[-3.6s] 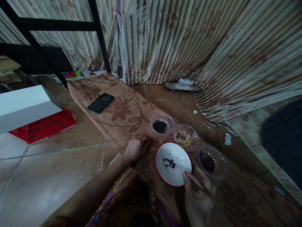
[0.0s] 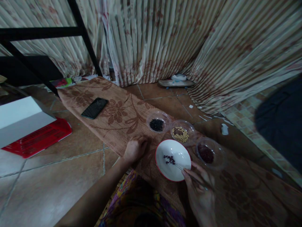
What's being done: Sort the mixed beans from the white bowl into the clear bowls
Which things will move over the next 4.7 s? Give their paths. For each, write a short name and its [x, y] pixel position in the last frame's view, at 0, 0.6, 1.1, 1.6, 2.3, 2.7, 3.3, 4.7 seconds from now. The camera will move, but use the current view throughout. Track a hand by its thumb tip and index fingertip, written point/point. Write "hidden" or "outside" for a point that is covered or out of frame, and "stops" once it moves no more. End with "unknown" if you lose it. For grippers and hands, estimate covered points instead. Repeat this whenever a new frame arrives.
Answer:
pair of metal chopsticks: [190, 176] [244, 172] [193, 175] [189, 172] [227, 176] [224, 180] [179, 167] [202, 172]
right hand: [185, 173]/[184, 172] [237, 167]/[237, 167] [189, 173]/[187, 171] [184, 170]/[183, 167] [213, 168]/[210, 165] [209, 172]/[209, 169] [173, 163]/[171, 162] [199, 172]/[199, 170]

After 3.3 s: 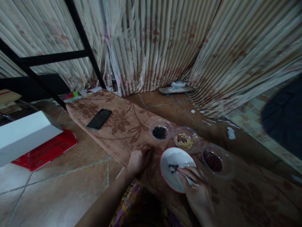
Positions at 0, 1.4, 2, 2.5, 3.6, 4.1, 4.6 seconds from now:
pair of metal chopsticks: [186, 177] [210, 182] [201, 188] [202, 184] [198, 188] [241, 195] [238, 189]
right hand: [179, 173]/[177, 171] [208, 182]/[207, 180] [198, 189]/[197, 184] [201, 188]/[199, 184] [196, 191]/[196, 188] [231, 188]/[235, 186] [229, 186]/[234, 184]

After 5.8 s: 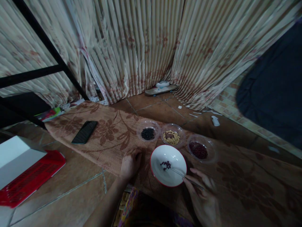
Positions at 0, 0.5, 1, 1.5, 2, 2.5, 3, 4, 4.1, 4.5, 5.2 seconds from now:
pair of metal chopsticks: [188, 178] [205, 173] [186, 181] [186, 181] [186, 182] [188, 182] [188, 179] [187, 176] stops
right hand: [185, 181]/[185, 176] [201, 174]/[201, 171] [183, 181]/[182, 178] [181, 184]/[181, 179] [183, 184]/[182, 180] [186, 182]/[186, 178] [187, 182]/[186, 177] [183, 178]/[184, 174] stops

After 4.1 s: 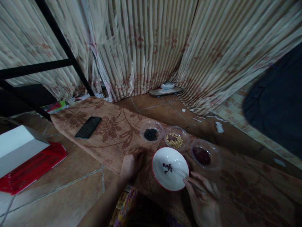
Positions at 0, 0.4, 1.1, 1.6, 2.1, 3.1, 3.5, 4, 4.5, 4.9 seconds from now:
pair of metal chopsticks: [189, 181] [189, 182] [188, 182] [188, 182] [189, 180] [189, 180] [189, 181] [188, 182] [188, 182] [232, 176]
right hand: [186, 182]/[186, 179] [185, 182]/[185, 179] [186, 183]/[185, 180] [186, 184]/[185, 181] [185, 180]/[184, 176] [185, 182]/[184, 178] [185, 182]/[185, 178] [185, 182]/[185, 178] [186, 182]/[185, 179] [227, 172]/[226, 171]

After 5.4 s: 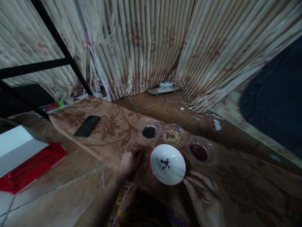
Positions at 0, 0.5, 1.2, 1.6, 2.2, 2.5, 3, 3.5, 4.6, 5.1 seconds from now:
pair of metal chopsticks: [190, 181] [186, 179] [187, 180] [185, 179] [185, 178] [185, 178] [229, 173] [210, 178] [186, 179] [200, 175]
right hand: [186, 184]/[186, 180] [183, 180]/[182, 177] [183, 180]/[182, 178] [182, 181]/[181, 178] [181, 179]/[181, 176] [181, 180]/[181, 177] [219, 169]/[219, 168] [202, 177]/[202, 174] [183, 180]/[182, 177] [198, 176]/[197, 173]

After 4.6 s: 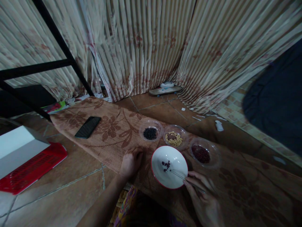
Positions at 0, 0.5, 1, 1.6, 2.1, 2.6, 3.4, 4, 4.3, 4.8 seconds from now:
pair of metal chopsticks: [188, 182] [204, 179] [224, 180] [185, 174] [184, 172] [184, 173] [215, 180] [187, 176] stops
right hand: [185, 184]/[184, 180] [202, 179]/[200, 176] [212, 176]/[213, 173] [182, 175]/[181, 171] [181, 174]/[181, 171] [181, 175]/[180, 171] [205, 178]/[205, 175] [185, 178]/[184, 175] [184, 178]/[183, 175] [188, 180]/[187, 176]

